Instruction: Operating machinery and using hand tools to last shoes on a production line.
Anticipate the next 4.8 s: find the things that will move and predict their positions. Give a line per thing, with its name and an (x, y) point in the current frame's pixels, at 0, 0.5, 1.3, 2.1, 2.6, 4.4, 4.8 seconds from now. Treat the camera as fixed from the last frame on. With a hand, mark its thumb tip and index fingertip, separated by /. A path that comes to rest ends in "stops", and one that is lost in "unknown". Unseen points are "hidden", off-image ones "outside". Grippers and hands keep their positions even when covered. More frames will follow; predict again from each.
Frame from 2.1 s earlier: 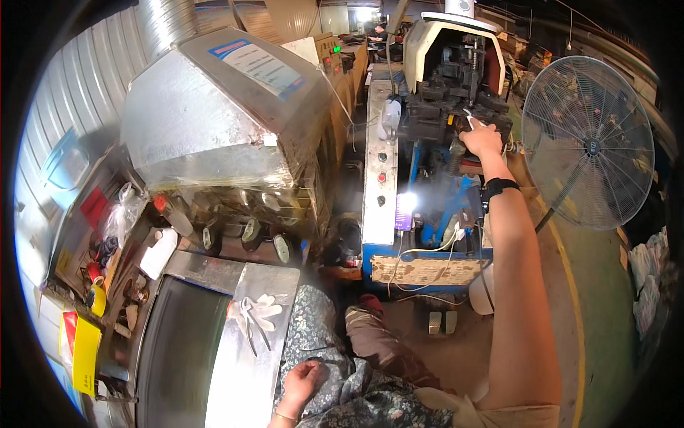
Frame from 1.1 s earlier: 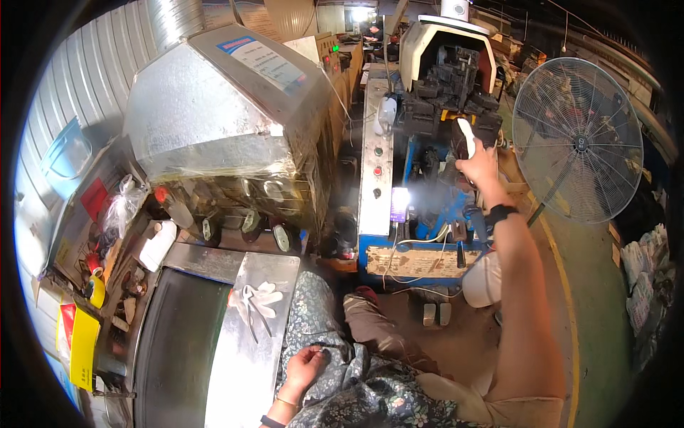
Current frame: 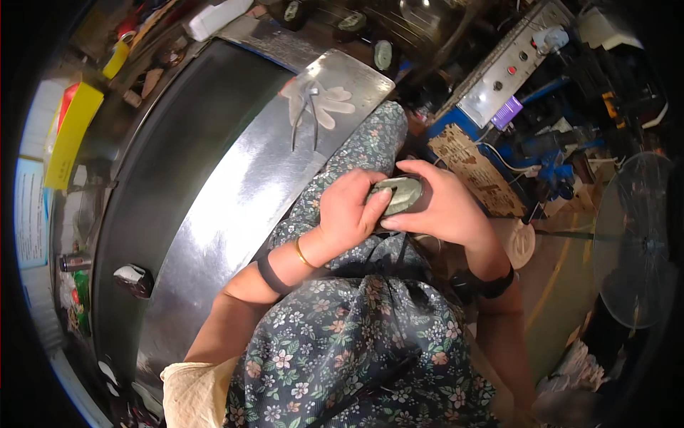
dark brown shoe on a green last: (395, 197) (371, 209) (313, 44) (306, 21) (306, 21) (341, 27) (393, 180)
dark brown shoe on a green last: (134, 280) (134, 280) (134, 280) (134, 280) (137, 264) (277, 170) (277, 170)
left hand: (388, 192)/(383, 182) (361, 190)/(363, 193) (257, 185)/(250, 171) (237, 188)/(228, 173) (140, 258)/(134, 269) (244, 160)/(231, 146) (421, 195)/(396, 113)
right hand: (397, 226)/(407, 174) (396, 239)/(399, 200) (309, 61)/(332, 53) (359, 164)/(356, 152) (353, 180)/(347, 164) (361, 22)/(366, 13) (397, 139)/(392, 131)

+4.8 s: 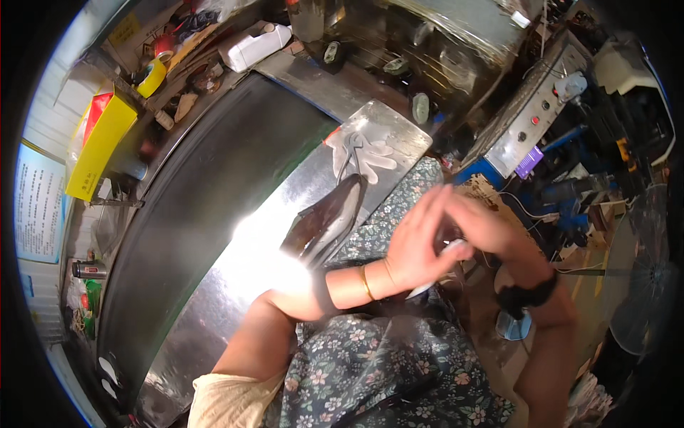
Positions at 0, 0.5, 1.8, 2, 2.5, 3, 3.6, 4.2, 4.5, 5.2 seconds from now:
dark brown shoe on a green last: (444, 248) (407, 245) (460, 271) (463, 267) (354, 81) (350, 70) hidden hidden hidden hidden
dark brown shoe on a green last: (397, 68) (397, 68) (397, 68) (397, 68) (397, 68) (399, 74) (413, 196) (433, 240) (441, 245) (428, 298)
left hand: (463, 259)/(448, 186) (418, 225)/(401, 187) (461, 270)/(470, 227) (371, 181)/(372, 166) (312, 177)/(300, 163) (313, 181)/(302, 166) (419, 215)/(419, 176) (428, 240)/(461, 243) (435, 250)/(453, 254) (420, 325)/(422, 246)
right hand: (448, 210)/(440, 198) (412, 201)/(407, 189) (478, 269)/(466, 243) (504, 251)/(482, 243) (357, 73)/(366, 77) (395, 66)/(398, 71) (419, 262)/(452, 217) (425, 303)/(475, 281) (428, 307)/(478, 282) (418, 324)/(428, 268)

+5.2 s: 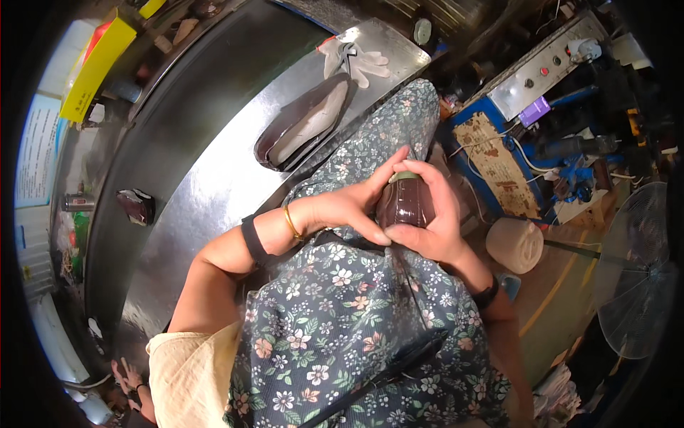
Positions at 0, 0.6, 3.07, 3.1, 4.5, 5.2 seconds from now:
dark brown shoe on a green last: (305, 122) (305, 122) (305, 122) (305, 122) (347, 196) (453, 238)
dark brown shoe on a green last: (405, 203) (400, 215) (404, 221) (404, 220) (385, 1) (385, 1)
left hand: (392, 236)/(403, 147) (422, 218)/(423, 183) (422, 219)/(429, 189) (421, 217)/(427, 190) (280, 138)/(323, 134) (469, 241)/(478, 175)
right hand: (389, 231)/(407, 164) (385, 250)/(389, 196) (387, 251)/(401, 198) (386, 250)/(399, 200) (380, 196)/(367, 167) (462, 252)/(467, 238)

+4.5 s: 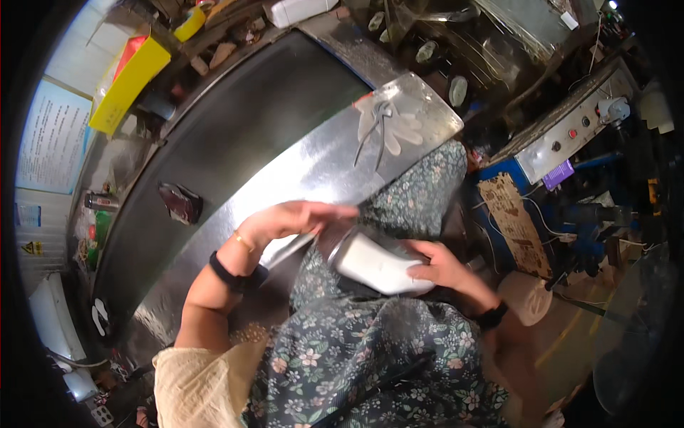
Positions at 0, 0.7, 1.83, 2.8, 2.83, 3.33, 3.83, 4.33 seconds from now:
dark brown shoe on a green last: (374, 262) (464, 315) (413, 240) (396, 230) (396, 228) (411, 223) (417, 230) (398, 200)
left hand: (323, 212)/(361, 206) (470, 322)/(489, 268) (423, 202)/(424, 179) (408, 182)/(395, 182) (411, 180)/(397, 179) (400, 191)/(391, 191) (430, 169)/(421, 175) (369, 155)/(385, 157)
right hand: (403, 265)/(395, 236) (464, 326)/(469, 317) (432, 212)/(421, 224) (413, 203)/(425, 199) (413, 201)/(428, 198) (423, 212)/(435, 200) (449, 166)/(446, 169) (402, 248)/(413, 202)

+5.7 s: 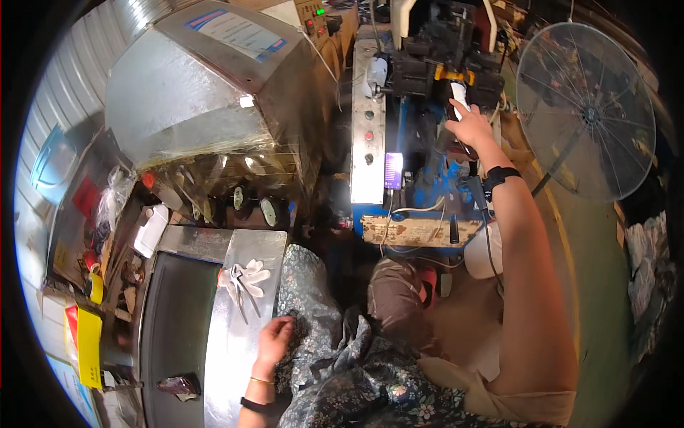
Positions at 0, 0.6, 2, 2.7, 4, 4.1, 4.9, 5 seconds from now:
dark brown shoe on a green last: (458, 103) (451, 78) hidden hidden (400, 179) stops
dark brown shoe on a green last: (180, 387) (180, 387) (274, 379) (272, 355) (306, 326) (308, 327) (284, 332) (290, 330)
left hand: (289, 326)/(290, 321) (243, 344)/(243, 341) (245, 342)/(282, 346) (282, 294)/(299, 300) (302, 295)/(297, 284) (300, 294)/(294, 279) (263, 310)/(287, 305) (256, 291)/(283, 289)
right hand: (450, 125)/(454, 99) (448, 101)/(453, 81) (293, 375)/(268, 349) (309, 340)/(283, 315) (317, 311)/(327, 304) (323, 314)/(323, 300) (299, 305)/(304, 297) (296, 265)/(299, 286)

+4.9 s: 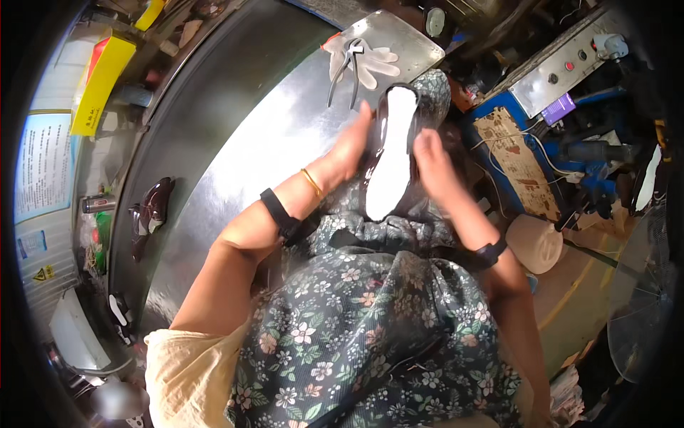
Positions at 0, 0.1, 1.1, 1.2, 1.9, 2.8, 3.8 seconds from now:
dark brown shoe on a green last: (645, 180) (645, 180) (645, 180) (645, 180) (382, 117) (406, 132) outside
dark brown shoe on a green last: (391, 152) (388, 151) (318, 88) (306, 98) (287, 101) (306, 84) (657, 154)
left hand: (365, 105)/(390, 119) (369, 80)/(397, 100) (331, 138)/(292, 103) (330, 146)/(302, 110) (374, 54)/(413, 65) (323, 99)/(294, 72) (364, 178)/(370, 151)
right hand: (416, 132)/(418, 127) (442, 92)/(419, 112) (586, 104)/(588, 92) (606, 122)/(616, 109) (432, 163)/(469, 97) (480, 142)/(450, 132) (632, 176)/(655, 163)

